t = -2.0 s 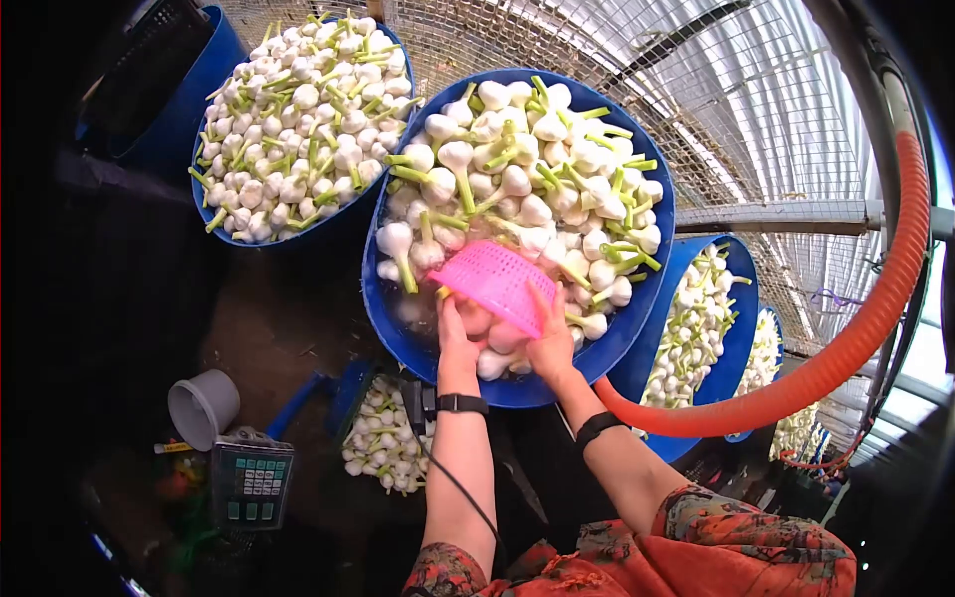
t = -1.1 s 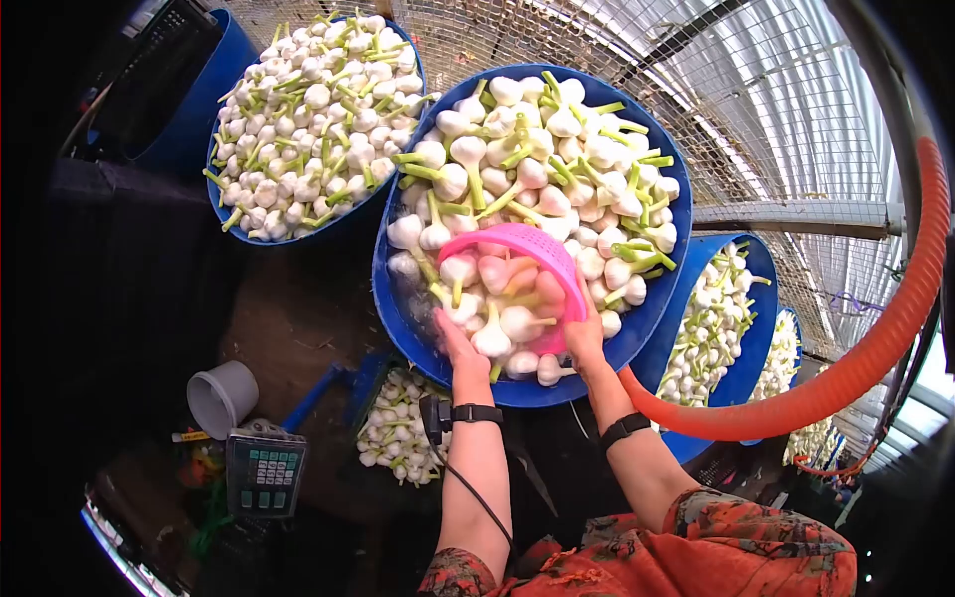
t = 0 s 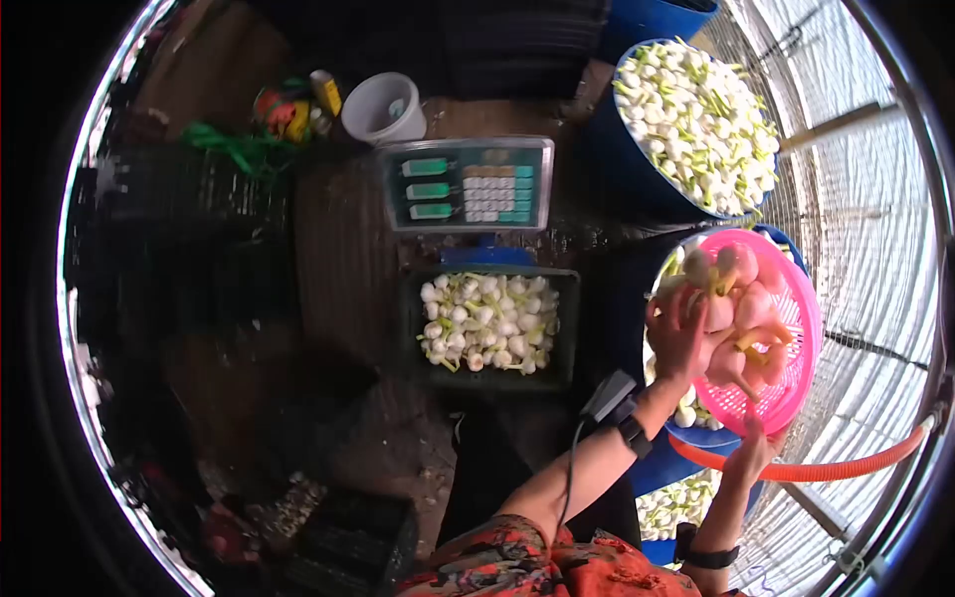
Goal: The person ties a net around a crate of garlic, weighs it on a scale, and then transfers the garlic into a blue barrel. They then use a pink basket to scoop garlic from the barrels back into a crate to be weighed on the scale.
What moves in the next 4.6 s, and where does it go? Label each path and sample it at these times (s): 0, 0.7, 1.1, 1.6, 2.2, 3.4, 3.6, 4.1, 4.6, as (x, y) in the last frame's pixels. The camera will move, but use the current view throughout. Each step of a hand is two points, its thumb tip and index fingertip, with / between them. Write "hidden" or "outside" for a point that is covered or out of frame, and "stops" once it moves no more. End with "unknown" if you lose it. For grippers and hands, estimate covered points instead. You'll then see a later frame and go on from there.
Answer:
pink plastic basket: (751, 331) (494, 311) (532, 311) (728, 329) (704, 312) (726, 327) (739, 325) (710, 310) (463, 284)
left hand: (704, 307)/(688, 287) (376, 358)/(390, 353) (444, 368)/(446, 360) (673, 295)/(664, 294) (669, 301)/(654, 299) (707, 300)/(686, 294) (726, 298)/(703, 287) (649, 306)/(636, 284) (404, 366)/(408, 364)
right hand: (754, 412)/(782, 390) (549, 341)/(542, 316) (604, 356)/(610, 332) (699, 349)/(738, 330) (687, 351)/(715, 322) (767, 344)/(761, 321) (787, 345)/(778, 317) (782, 338)/(768, 288) (522, 310)/(499, 271)

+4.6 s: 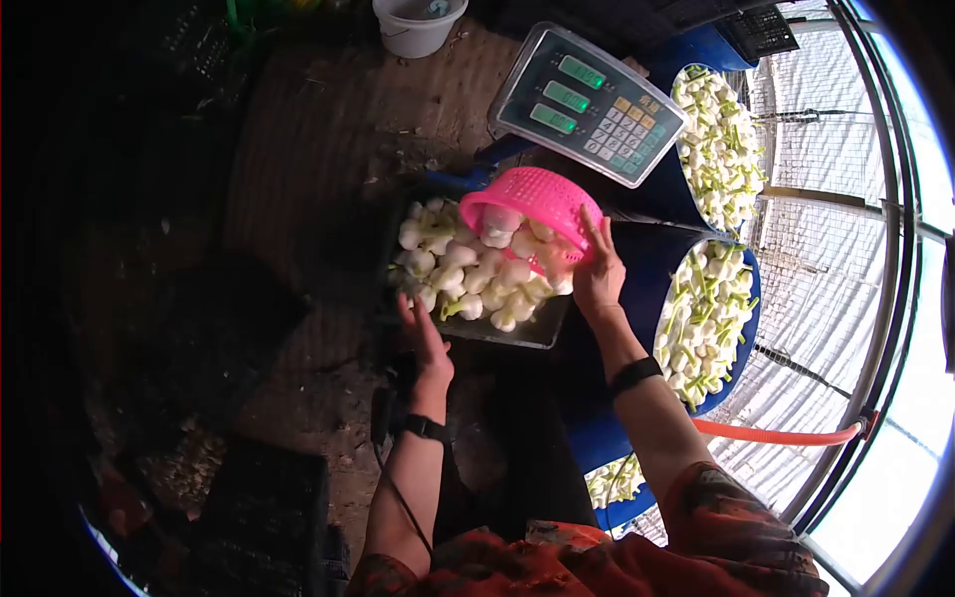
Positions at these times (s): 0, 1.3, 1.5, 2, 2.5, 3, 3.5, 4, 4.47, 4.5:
pink plastic basket: (533, 213) (558, 297) (518, 327) (396, 364) (506, 352) (703, 341) stops
handful of garlic bulbs: hidden hidden hidden (498, 232) (687, 301) hidden hidden hidden hidden hidden
white garlic bulb: hidden hidden hidden hidden hidden hidden (507, 261) (611, 279) (685, 328) (684, 328)
white garlic bulb: hidden hidden hidden hidden hidden hidden hidden (481, 278) (674, 343) (675, 341)
left hand: (419, 298)/(405, 297) (514, 328)/(507, 321) (497, 388)/(486, 362) (403, 430)/(382, 407) (491, 413)/(475, 388) (647, 368)/(641, 364) (477, 270)/(483, 235) (516, 280)/(507, 261) (695, 371)/(695, 347) (696, 371)/(697, 345)
right hand: (600, 260)/(591, 213) (615, 345)/(621, 316) (615, 355)/(602, 331) (483, 251)/(476, 230) (670, 316)/(683, 302) (617, 309)/(628, 281) (517, 289)/(510, 252) (602, 279)/(609, 273) (686, 346)/(692, 346) (687, 348)/(692, 349)

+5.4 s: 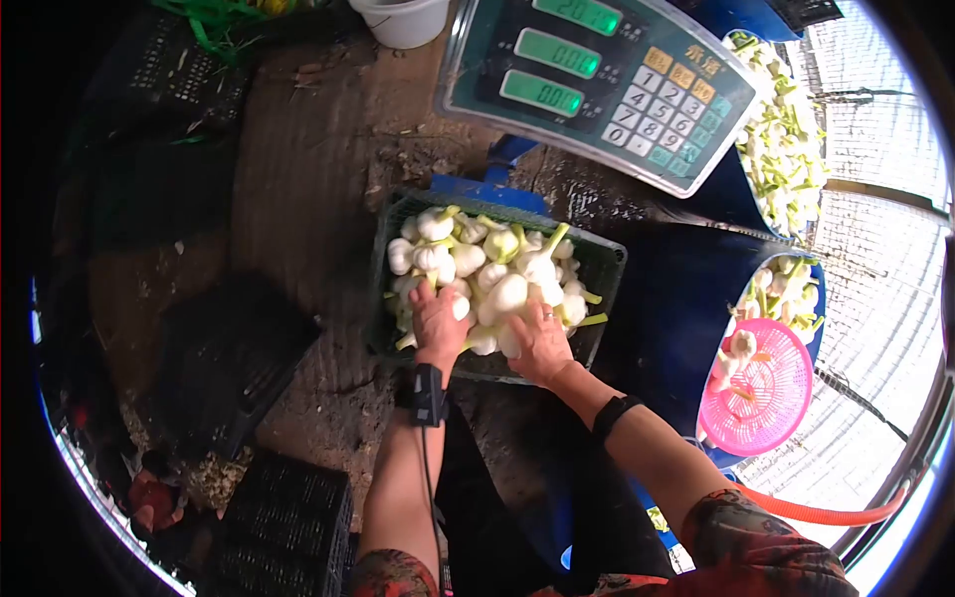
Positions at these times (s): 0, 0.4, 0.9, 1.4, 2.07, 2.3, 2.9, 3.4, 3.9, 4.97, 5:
handful of garlic bulbs: (522, 306) (629, 340) (780, 358) hidden hidden hidden hidden hidden hidden hidden hidden
white garlic bulb: (454, 306) (527, 360) (743, 393) hidden hidden hidden hidden hidden hidden hidden hidden
white garlic bulb: hidden hidden hidden hidden (770, 279) (771, 277) (609, 357) hidden hidden hidden hidden
left hand: (459, 316)/(451, 285) (558, 371)/(530, 344) (734, 415)/(732, 388) (485, 414)/(477, 399) (486, 436)/(479, 419) (518, 438)/(509, 421) (500, 450)/(488, 433) (484, 453)/(475, 436) (513, 446)/(504, 429) (552, 439)/(542, 425) unknown
right hand: (519, 357)/(512, 315) (610, 393)/(638, 341) (771, 363)/(787, 344) (556, 293)/(575, 267) (743, 290)/(763, 285) (767, 288)/(767, 281) (645, 389)/(630, 369) (593, 376)/(605, 351) (695, 340)/(705, 327) (700, 356)/(705, 339) (710, 358)/(717, 343)

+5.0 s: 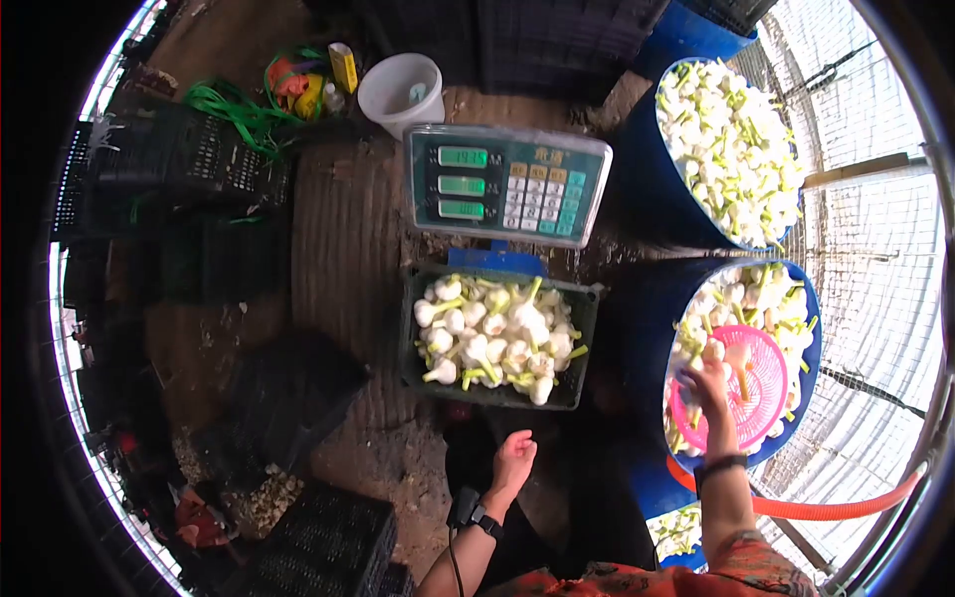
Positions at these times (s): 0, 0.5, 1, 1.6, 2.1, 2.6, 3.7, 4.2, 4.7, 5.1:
long-stemmed garlic bulb: (685, 376) (522, 345) (477, 298) stops
white garlic bulb: hidden hidden hidden hidden hidden hidden (426, 310) (487, 385) (721, 381) hidden
right hand: (685, 373)/(691, 359) (548, 369)/(565, 322) (629, 335)/(637, 323) (656, 365)/(656, 357) (673, 378)/(690, 355) (677, 375)/(676, 369) (562, 395)/(563, 389) (488, 395)/(502, 371) (711, 374)/(723, 366) (665, 366)/(675, 354)

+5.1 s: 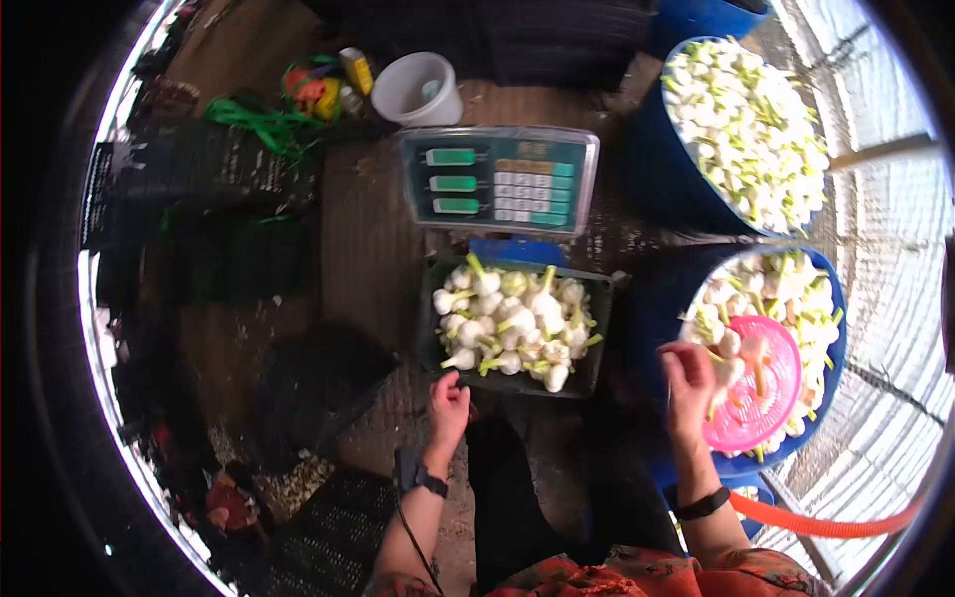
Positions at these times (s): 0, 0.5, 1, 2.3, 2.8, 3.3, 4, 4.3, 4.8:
dark green crate of garlic: (513, 325) (509, 317) (455, 342) (230, 431) (216, 418) (218, 423) (237, 425) stops
left hand: (467, 389)/(455, 373) (431, 307)/(420, 306) (378, 345)/(376, 344) (260, 483)/(264, 495) (210, 386)/(208, 385) (215, 393)/(213, 391) (219, 391)/(219, 389) (231, 469)/(229, 464) (280, 469)/(279, 469)
right hand: (665, 358)/(677, 346) (592, 337)/(600, 335) (580, 367)/(579, 354) (210, 358)/(207, 349) stops

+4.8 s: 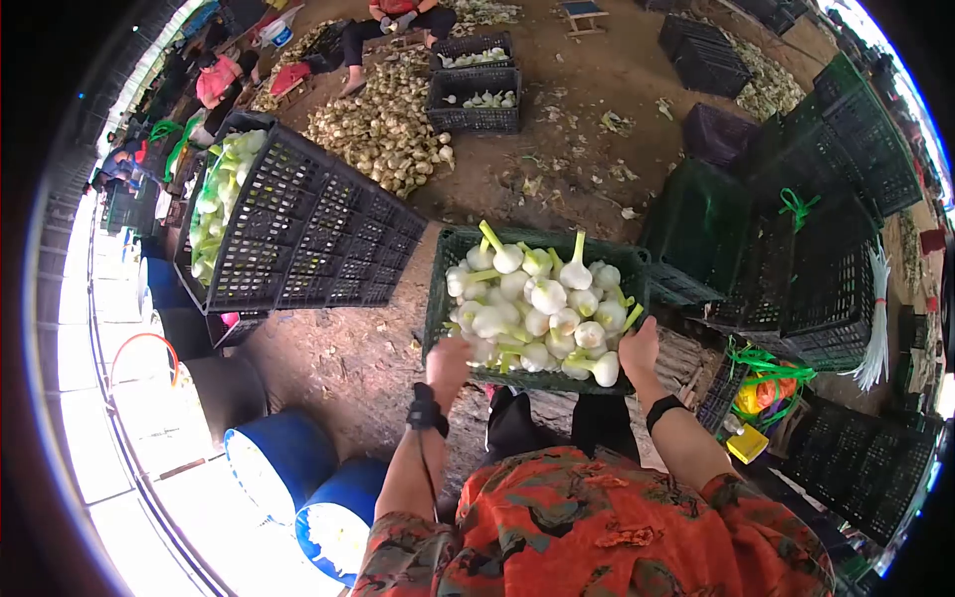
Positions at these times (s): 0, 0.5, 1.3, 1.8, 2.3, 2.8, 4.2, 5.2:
white garlic bulb: (475, 348) (473, 310) hidden hidden hidden hidden hidden hidden
left hand: (470, 356)/(468, 343) (479, 315)/(474, 305) (555, 291)/(544, 279) (593, 322)/(597, 289) (604, 379)/(621, 357) (563, 341)/(551, 324) (498, 324)/(499, 316) (530, 339)/(541, 318)

